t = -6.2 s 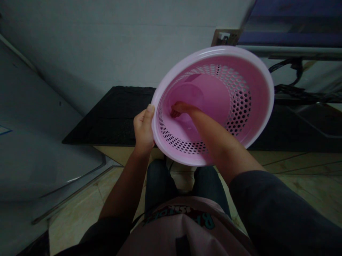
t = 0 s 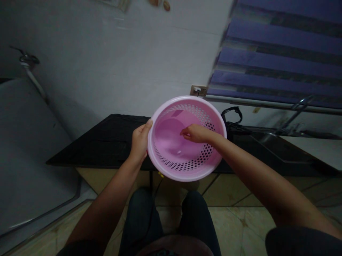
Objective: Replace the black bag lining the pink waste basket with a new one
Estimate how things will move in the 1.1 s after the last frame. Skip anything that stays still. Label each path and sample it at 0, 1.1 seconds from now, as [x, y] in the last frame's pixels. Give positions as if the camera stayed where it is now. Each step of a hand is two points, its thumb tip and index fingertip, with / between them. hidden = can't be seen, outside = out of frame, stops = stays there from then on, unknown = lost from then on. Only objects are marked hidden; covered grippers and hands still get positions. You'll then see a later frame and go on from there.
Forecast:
pink perforated waste basket: [186, 139] [181, 125]
left hand: [153, 119]/[156, 128] [151, 102]/[153, 106]

